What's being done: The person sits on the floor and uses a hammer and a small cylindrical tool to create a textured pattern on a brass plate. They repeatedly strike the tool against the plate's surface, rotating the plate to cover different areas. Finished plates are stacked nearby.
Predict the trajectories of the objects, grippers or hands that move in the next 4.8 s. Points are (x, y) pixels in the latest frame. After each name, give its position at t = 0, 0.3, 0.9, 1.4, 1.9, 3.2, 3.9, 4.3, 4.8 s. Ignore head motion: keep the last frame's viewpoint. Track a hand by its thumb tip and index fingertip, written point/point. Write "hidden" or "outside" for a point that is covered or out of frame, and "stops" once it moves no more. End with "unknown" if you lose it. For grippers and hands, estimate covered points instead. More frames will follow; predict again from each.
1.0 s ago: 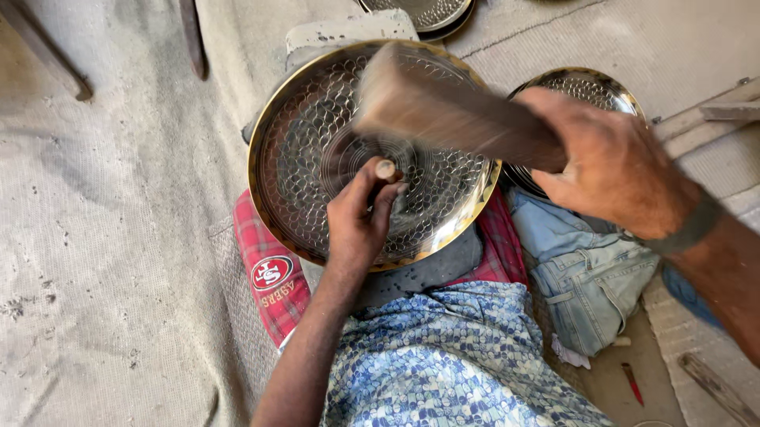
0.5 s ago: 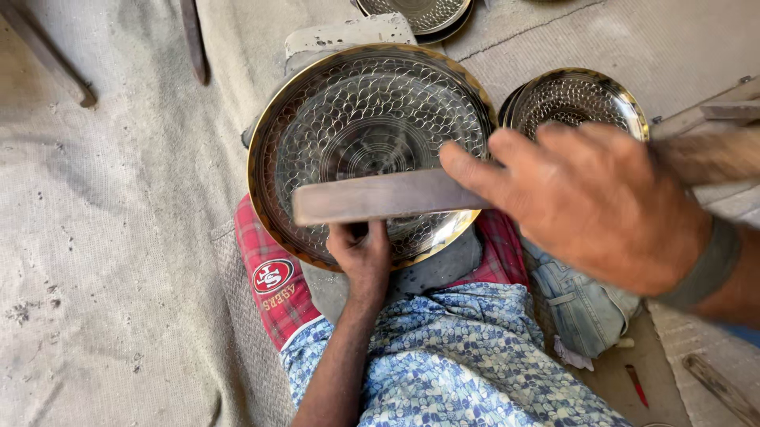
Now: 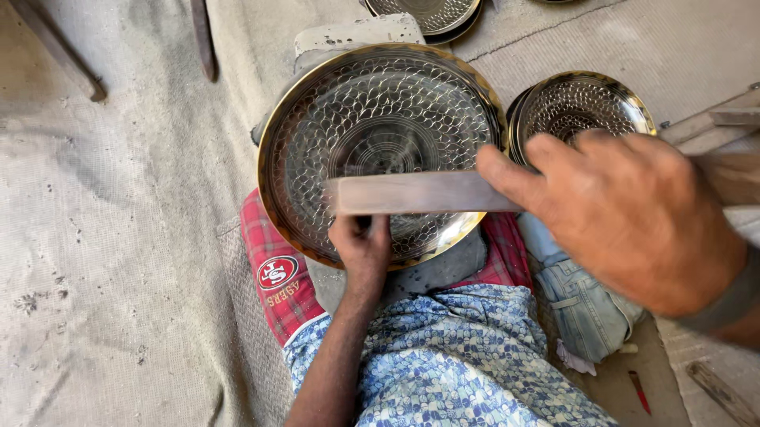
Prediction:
wooden mallet bar: (558, 187) (530, 171) (556, 192) (534, 169) (488, 169) (510, 196) (516, 158) (491, 176) (541, 196)
small cylindrical punch tool: (361, 222) (421, 173) (438, 180) (366, 212) (353, 219) (422, 181) (350, 207) (381, 195) (423, 180)
left hand: (380, 206)/(372, 194) (420, 189)/(428, 160) (431, 191)/(453, 168) (389, 197)/(376, 183) (375, 207)/(355, 195) (417, 189)/(436, 161) (373, 205)/(348, 194) (374, 203)/(361, 199) (415, 194)/(438, 164)
right hand: (525, 186)/(474, 144) (552, 212)/(558, 148) (520, 230)/(541, 187) (534, 175)/(496, 126) (485, 182)/(439, 120) (529, 214)/(531, 177) (508, 154)/(457, 121) (482, 207)/(449, 149) (535, 231)/(558, 182)

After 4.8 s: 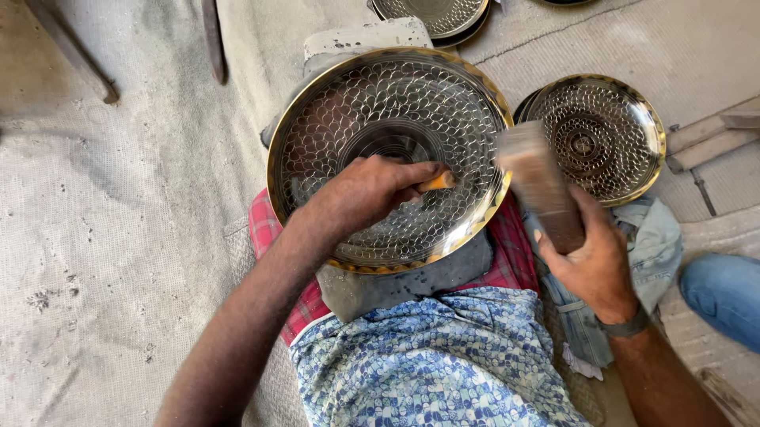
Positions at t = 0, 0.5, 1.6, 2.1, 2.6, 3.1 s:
wooden mallet bar: (549, 199) (521, 185) (555, 142) (527, 152) (540, 113) (531, 111)
small cylindrical punch tool: (430, 183) (397, 171) (341, 223) (341, 189) (335, 206) (336, 201)
left hand: (423, 197)/(446, 167) (405, 190)/(404, 154) (340, 209)/(334, 198) (344, 189)/(337, 172) (354, 213)/(340, 198) (363, 210)/(340, 188)
right hand: (542, 235)/(566, 185) (531, 228)/(545, 173) (501, 181)/(539, 147) (485, 185)/(515, 146) (489, 162)/(520, 123) (486, 166)/(517, 114)

